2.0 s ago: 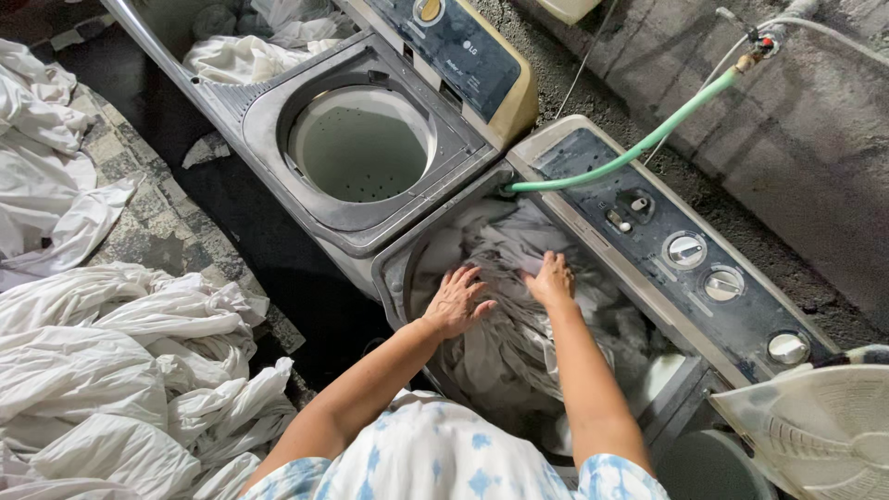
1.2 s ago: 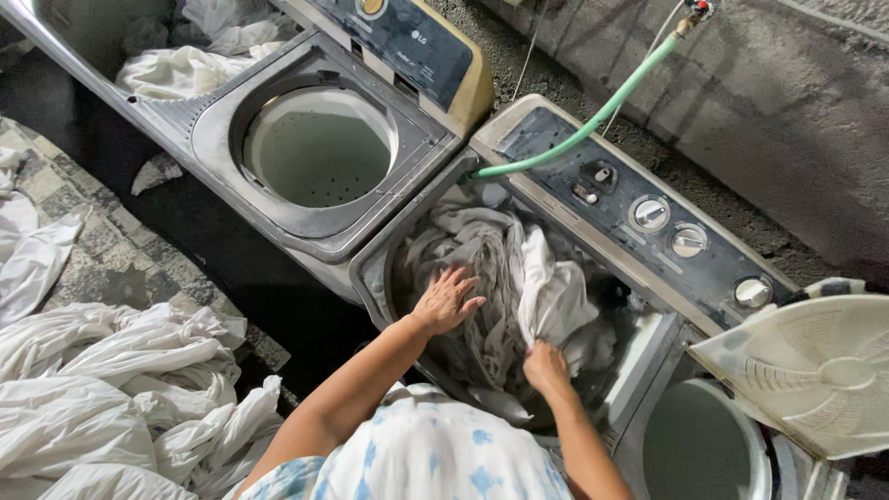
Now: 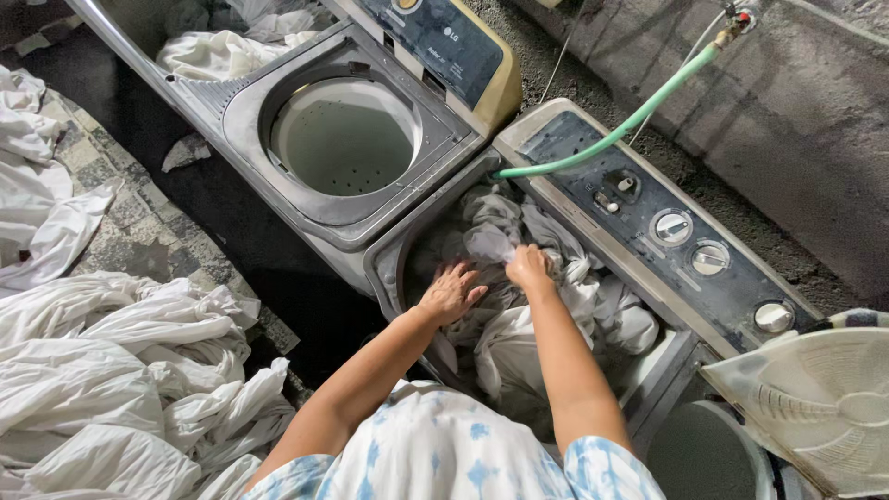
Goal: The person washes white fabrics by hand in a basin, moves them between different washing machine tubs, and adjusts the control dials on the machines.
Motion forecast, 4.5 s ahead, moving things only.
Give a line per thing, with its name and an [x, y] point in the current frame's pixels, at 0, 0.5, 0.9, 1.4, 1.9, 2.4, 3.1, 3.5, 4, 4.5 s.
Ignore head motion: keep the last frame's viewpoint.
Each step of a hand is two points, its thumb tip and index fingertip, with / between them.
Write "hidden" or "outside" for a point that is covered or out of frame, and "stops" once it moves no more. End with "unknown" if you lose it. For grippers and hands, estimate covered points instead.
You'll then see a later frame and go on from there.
left hand: [485, 291]/[477, 272] [490, 307]/[490, 281] [475, 315]/[475, 293] [478, 248]/[484, 227] [487, 246]/[493, 225] [466, 293]/[464, 292] [515, 273]/[502, 277] [551, 266]/[561, 246] [506, 269]/[502, 264] [498, 303]/[489, 289]
right hand: [510, 264]/[521, 252] [500, 375]/[510, 364] [498, 348]/[551, 356] [512, 296]/[541, 352] [528, 291]/[546, 323] [550, 287]/[548, 296] [506, 346]/[510, 375] [532, 341]/[572, 370] [560, 307]/[577, 326] [553, 359]/[555, 366]

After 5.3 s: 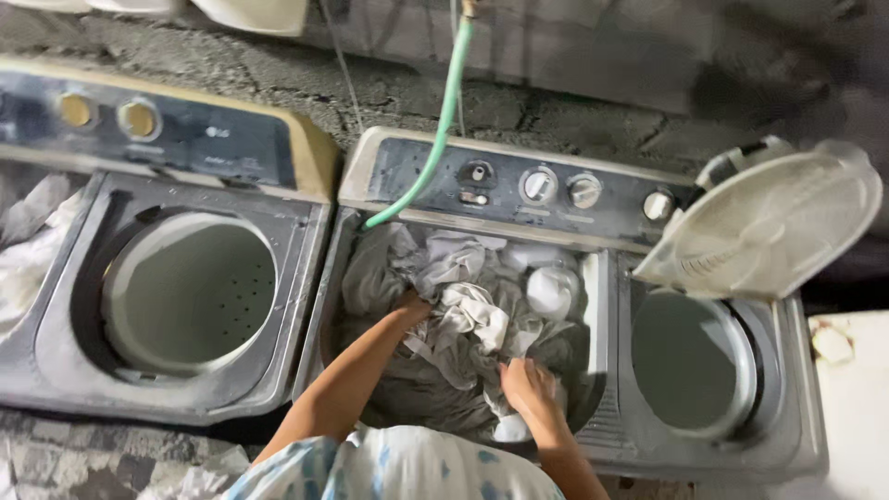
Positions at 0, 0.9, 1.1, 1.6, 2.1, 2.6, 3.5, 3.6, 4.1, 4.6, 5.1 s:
wet greyish-white fabric bundle: [458, 322] [424, 314] [424, 314] hidden hidden hidden hidden hidden hidden hidden hidden
left hand: [439, 304]/[433, 295] [390, 421]/[342, 392] [358, 453]/[281, 416] [129, 480]/[38, 453] outside outside outside outside outside outside outside
right hand: [502, 367]/[513, 373] [359, 443]/[339, 412] [306, 480]/[282, 432] outside/[23, 467] outside outside outside outside outside outside outside

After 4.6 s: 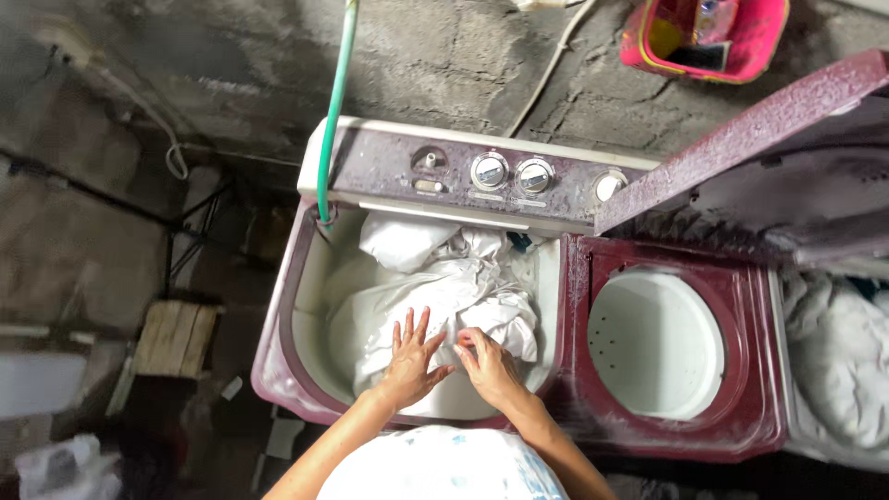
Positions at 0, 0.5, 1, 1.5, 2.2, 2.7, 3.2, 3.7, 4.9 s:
wet white sheet bundle: [438, 299] [438, 299] [438, 299] [438, 299] [438, 299] [438, 299] [438, 299] [471, 292] [470, 279]
left hand: [450, 371]/[444, 332] [450, 359]/[454, 305] [452, 356]/[455, 304] [473, 353]/[490, 289] [485, 346]/[504, 287] [491, 348]/[487, 277] [469, 346]/[455, 284] [455, 274]/[437, 227] [449, 247]/[440, 222]
right hand: [459, 349]/[462, 334] [456, 348]/[462, 341] [476, 330]/[507, 303] [499, 327]/[549, 312] [511, 332]/[562, 318] [508, 326]/[555, 312] [487, 329]/[539, 309] [483, 299]/[524, 318] [473, 287]/[518, 302]

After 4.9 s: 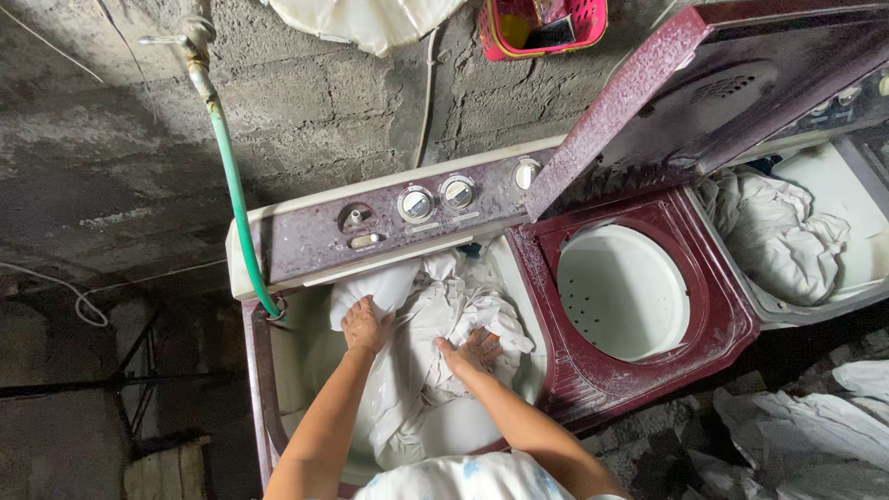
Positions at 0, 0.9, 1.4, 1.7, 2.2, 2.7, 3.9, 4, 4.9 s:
wet white sheet bundle: [428, 333] [434, 341] [430, 347] [430, 346] [430, 350] [433, 349] [431, 350] [432, 350] [426, 355]
left hand: [391, 315]/[370, 295] [422, 404]/[415, 403] [433, 406]/[419, 395] [433, 393]/[416, 387] [440, 386]/[434, 384] [462, 419]/[447, 397] [481, 429]/[450, 391] [482, 429]/[451, 391] [458, 407]/[441, 380]
right hand: [435, 340]/[482, 327] [447, 373]/[466, 334] [430, 381]/[438, 339] [448, 386]/[456, 344] [456, 388]/[463, 345] [459, 394]/[465, 349] [460, 395]/[465, 347] [461, 393]/[465, 347] [423, 268]/[433, 267]

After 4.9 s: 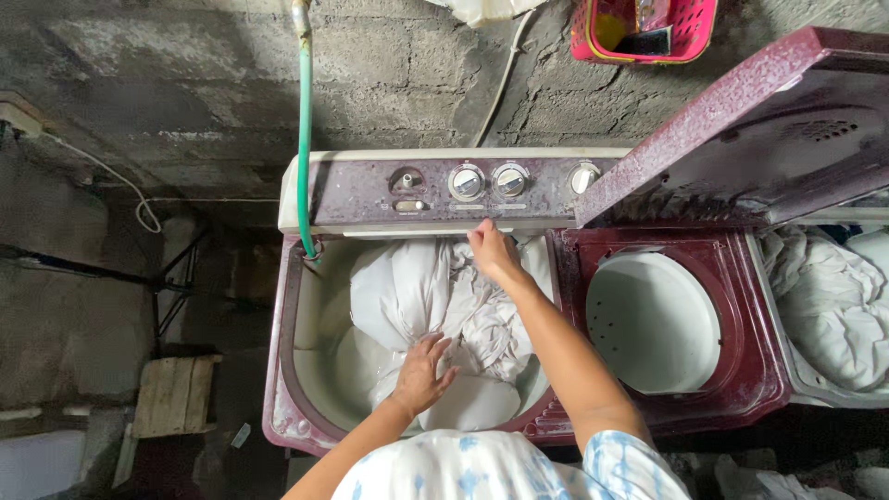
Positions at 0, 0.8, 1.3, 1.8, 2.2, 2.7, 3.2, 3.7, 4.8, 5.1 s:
silver-white wash timer dial: [467, 182] [475, 178] [487, 178] stops
white spin timer dial: [585, 179] [585, 179] [585, 179] [585, 179] [590, 176] [596, 166] [603, 163] [606, 165] [606, 181] [606, 181]
left hand: [454, 371]/[447, 340] [455, 373]/[454, 341] [453, 370]/[451, 340] [459, 362]/[450, 333] [461, 354]/[450, 328] [461, 348]/[448, 322] [461, 345]/[448, 321] [460, 343]/[448, 319] [456, 365]/[451, 334] [481, 381]/[486, 344]
right hand: [469, 230]/[479, 233] [469, 186]/[482, 185] [499, 187]/[503, 184] [595, 164]/[598, 157] [602, 168]/[603, 166] [613, 173]/[619, 159] [615, 180]/[630, 158] [604, 176]/[635, 168] [500, 375]/[512, 340] [501, 378]/[521, 351]

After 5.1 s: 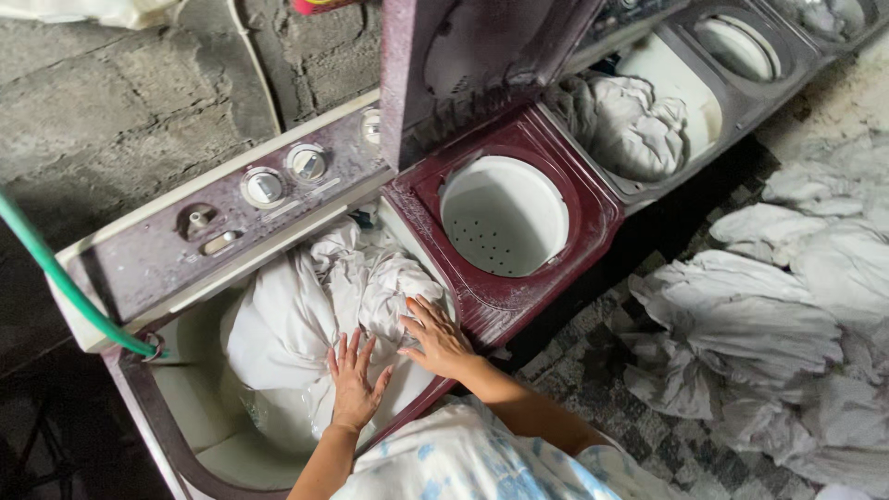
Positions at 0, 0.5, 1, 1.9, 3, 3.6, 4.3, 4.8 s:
wet greyish-white fabric bundle: hidden hidden hidden hidden outside outside outside [710, 24]
left hand: [391, 370]/[372, 338] [445, 387]/[438, 351] [572, 354]/[549, 310] [746, 212]/[742, 198] [859, 31]/[840, 29] outside outside outside
right hand: [402, 355]/[402, 320] [455, 339]/[461, 316] [594, 335]/[597, 313] [766, 225]/[763, 216] [868, 31]/[865, 25] outside outside outside

